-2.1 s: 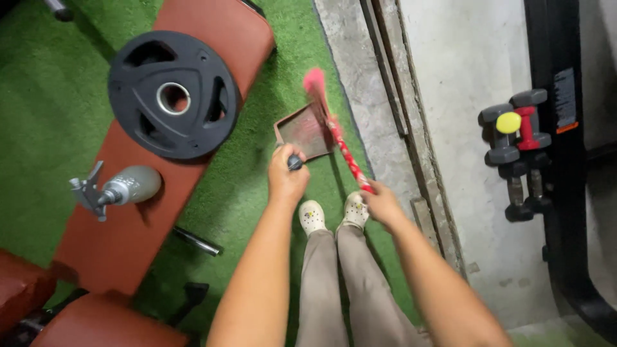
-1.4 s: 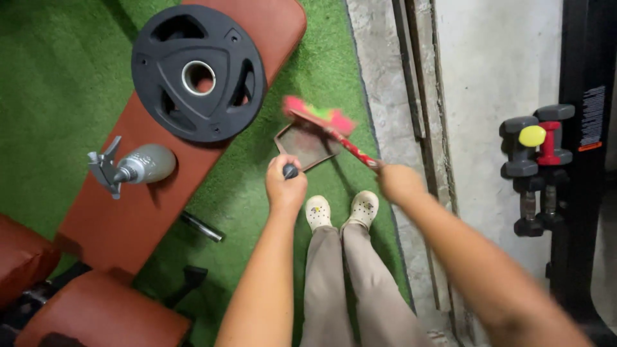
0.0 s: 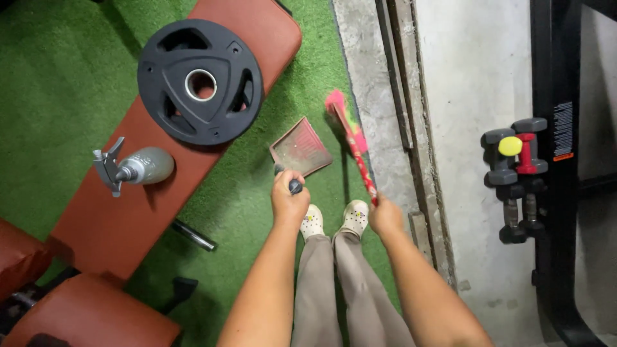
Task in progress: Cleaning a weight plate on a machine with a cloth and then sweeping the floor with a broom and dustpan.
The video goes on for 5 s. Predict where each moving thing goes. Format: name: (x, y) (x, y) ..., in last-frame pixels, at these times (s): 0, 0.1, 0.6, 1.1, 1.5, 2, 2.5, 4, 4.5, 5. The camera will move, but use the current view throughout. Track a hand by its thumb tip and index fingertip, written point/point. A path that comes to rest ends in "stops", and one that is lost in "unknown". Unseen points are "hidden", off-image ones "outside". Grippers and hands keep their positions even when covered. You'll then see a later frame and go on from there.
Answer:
red broom with pink and green bristles: (353, 145) (337, 145) (319, 146) (324, 137) (369, 71) (381, 6) (368, 1) (346, 42) (358, 31) (345, 44)
pink long-handled dustpan: (299, 152) (298, 151) (293, 153) (294, 150) (317, 106) (336, 8) outside (333, 4) (335, 5) (327, 17)
left hand: (299, 189)/(299, 182) (300, 188)/(301, 182) (301, 183)/(301, 176) (284, 178)/(284, 171) (285, 164)/(280, 161) (334, 47)/(331, 40) (346, 13)/(345, 8) (353, 33)/(355, 24) (345, 38)/(347, 30) (341, 47)/(341, 40)
right hand: (371, 206)/(375, 192) (360, 206)/(367, 192) (351, 204)/(358, 190) (361, 194)/(362, 183) (409, 163)/(415, 148) (430, 89)/(435, 76) (409, 78)/(413, 67) (402, 98)/(403, 83) (405, 71)/(406, 59) (386, 91)/(385, 80)

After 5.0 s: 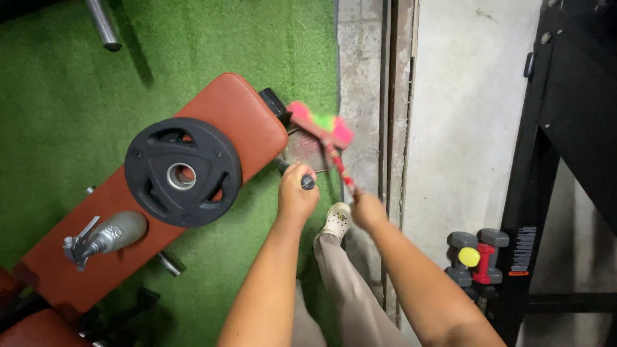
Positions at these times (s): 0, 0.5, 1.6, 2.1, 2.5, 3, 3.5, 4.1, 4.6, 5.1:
red broom with pink and green bristles: (330, 147) (355, 135) (300, 181) (319, 162) (267, 209) (310, 166) (290, 178) (265, 203) stops
pink long-handled dustpan: (303, 154) (279, 182) (255, 220) (223, 236) stops
left hand: (309, 182)/(310, 177) (268, 246)/(265, 241) (255, 253)/(251, 250) (219, 281)/(213, 277) (227, 272)/(221, 268) (229, 270)/(224, 268) (230, 267)/(225, 264) (232, 267)/(226, 262) stops
right hand: (356, 200)/(359, 187) (392, 182)/(393, 170) (327, 221)/(329, 218) (364, 205)/(362, 197) (315, 242)/(310, 229) (333, 203)/(338, 199) (343, 213)/(334, 198) (317, 223)/(311, 210) (309, 223)/(306, 208) (308, 225)/(304, 213)

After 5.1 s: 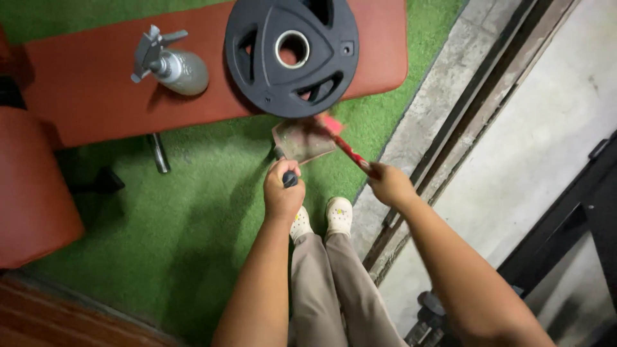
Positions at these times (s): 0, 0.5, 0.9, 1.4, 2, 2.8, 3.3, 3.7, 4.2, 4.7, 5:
red broom with pink and green bristles: (336, 140) (333, 136) (416, 134) (326, 166) (372, 145) (309, 153) (354, 147) (250, 199) (289, 159) (298, 144) (255, 162)
pink long-handled dustpan: (302, 143) (303, 145) (300, 147) (289, 158) (231, 185) (214, 184) (191, 205) (177, 218) (171, 213) (167, 210) (167, 210)
left hand: (296, 179)/(296, 172) (297, 183)/(298, 176) (299, 184)/(299, 177) (277, 194)/(276, 182) (233, 227)/(229, 222) (227, 208)/(224, 203) (175, 264)/(167, 259) (186, 247)/(179, 242) (184, 246)/(179, 243) (179, 245)/(172, 242) (173, 239)/(168, 236)
right hand: (373, 182)/(371, 168) (365, 180)/(361, 166) (435, 184)/(436, 169) (382, 227)/(385, 204) (391, 189)/(393, 182) (332, 199)/(336, 188) (375, 197)/(383, 187) (295, 245)/(299, 235) (310, 207)/(312, 196) (325, 189)/(329, 179) (296, 207)/(301, 199)

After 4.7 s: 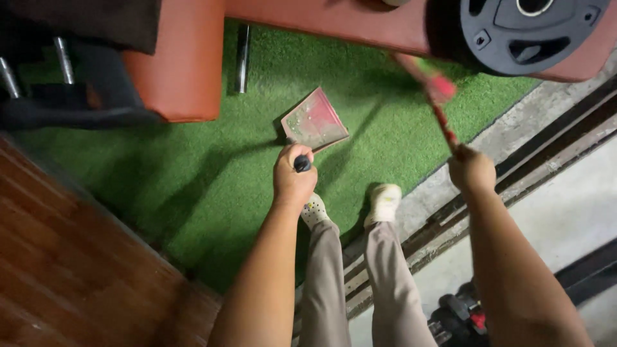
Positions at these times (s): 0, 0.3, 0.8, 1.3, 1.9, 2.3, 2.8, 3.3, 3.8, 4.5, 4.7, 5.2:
red broom with pink and green bristles: (434, 104) (365, 110) (385, 66) (369, 70) (376, 86) (344, 112) (364, 82) (360, 103) (314, 130) (288, 137) (292, 143) (321, 158)
pink long-handled dustpan: (312, 123) (312, 123) (306, 121) (303, 121) (306, 122) (307, 126) (306, 123) (274, 151) (245, 154) (243, 158) (238, 164) (245, 176)
left hand: (308, 166)/(307, 160) (304, 158)/(304, 152) (303, 151)/(303, 146) (304, 152)/(304, 147) (312, 156)/(312, 153) (313, 158)/(314, 154) (314, 158)/(315, 155) (249, 207)/(245, 202) (249, 190)/(248, 183) (255, 192)/(253, 186) (234, 209)/(229, 197) (254, 217)/(250, 210)
right hand: (448, 160)/(452, 151) (396, 170)/(400, 164) (394, 98)/(392, 80) (411, 120)/(407, 109) (422, 138)/(423, 125) (381, 162)/(379, 146) (381, 137)/(382, 126) (434, 154)/(436, 144) (352, 178)/(348, 164) (332, 174)/(323, 156) (371, 191)/(370, 166) (361, 205)/(366, 204)

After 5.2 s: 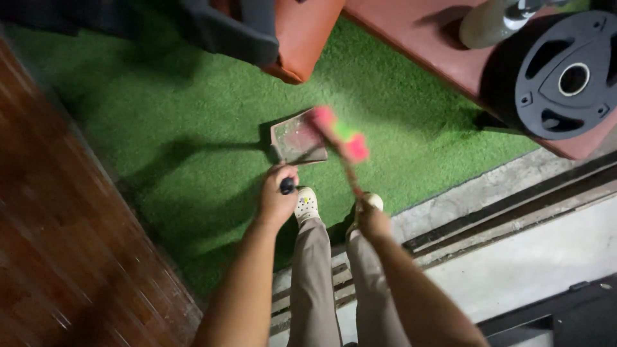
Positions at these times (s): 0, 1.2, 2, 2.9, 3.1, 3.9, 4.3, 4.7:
red broom with pink and green bristles: (342, 154) (421, 99) (337, 116) (351, 120) (401, 107) (350, 104) (277, 156) (368, 124)
pink long-handled dustpan: (297, 142) (266, 117) (266, 109) (246, 152) (225, 174) (204, 174) (202, 175) (186, 202)
left hand: (291, 184)/(292, 175) (250, 173)/(245, 160) (283, 146)/(283, 139) (243, 217)/(238, 211) (236, 226)/(230, 220) (232, 193)/(230, 191) (218, 214)/(212, 202) (197, 246)/(190, 234)
right hand: (368, 208)/(370, 208) (425, 147)/(427, 143) (384, 163)/(380, 148) (439, 174)/(436, 158) (443, 145)/(452, 140) (384, 147)/(387, 139) (352, 201)/(349, 187) (396, 161)/(405, 159)

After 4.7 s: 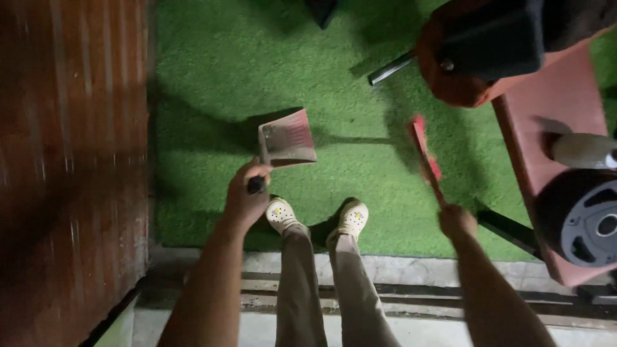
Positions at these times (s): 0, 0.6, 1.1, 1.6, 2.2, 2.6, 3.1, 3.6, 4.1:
red broom with pink and green bristles: (428, 169) (375, 160) (304, 159) (338, 153) (335, 91) (393, 23) (314, 65) (332, 49) (343, 48)
pink long-handled dustpan: (284, 141) (275, 138) (272, 138) (270, 135) (248, 82) (249, 22) (251, 1) (245, 0) (202, 28)
left hand: (265, 187)/(271, 172) (277, 178)/(278, 166) (285, 180)/(287, 175) (278, 179)/(279, 170) (219, 140)/(214, 127) (243, 77)/(240, 61) (253, 58)/(252, 41) (254, 51)/(250, 37) (191, 98)/(184, 75)
right hand: (436, 212)/(441, 214) (406, 228)/(406, 217) (350, 231)/(349, 219) (346, 200)/(348, 196) (352, 170)/(357, 161) (383, 69)/(383, 71) (329, 127)/(331, 122) (337, 109)/(340, 100) (366, 109)/(370, 107)

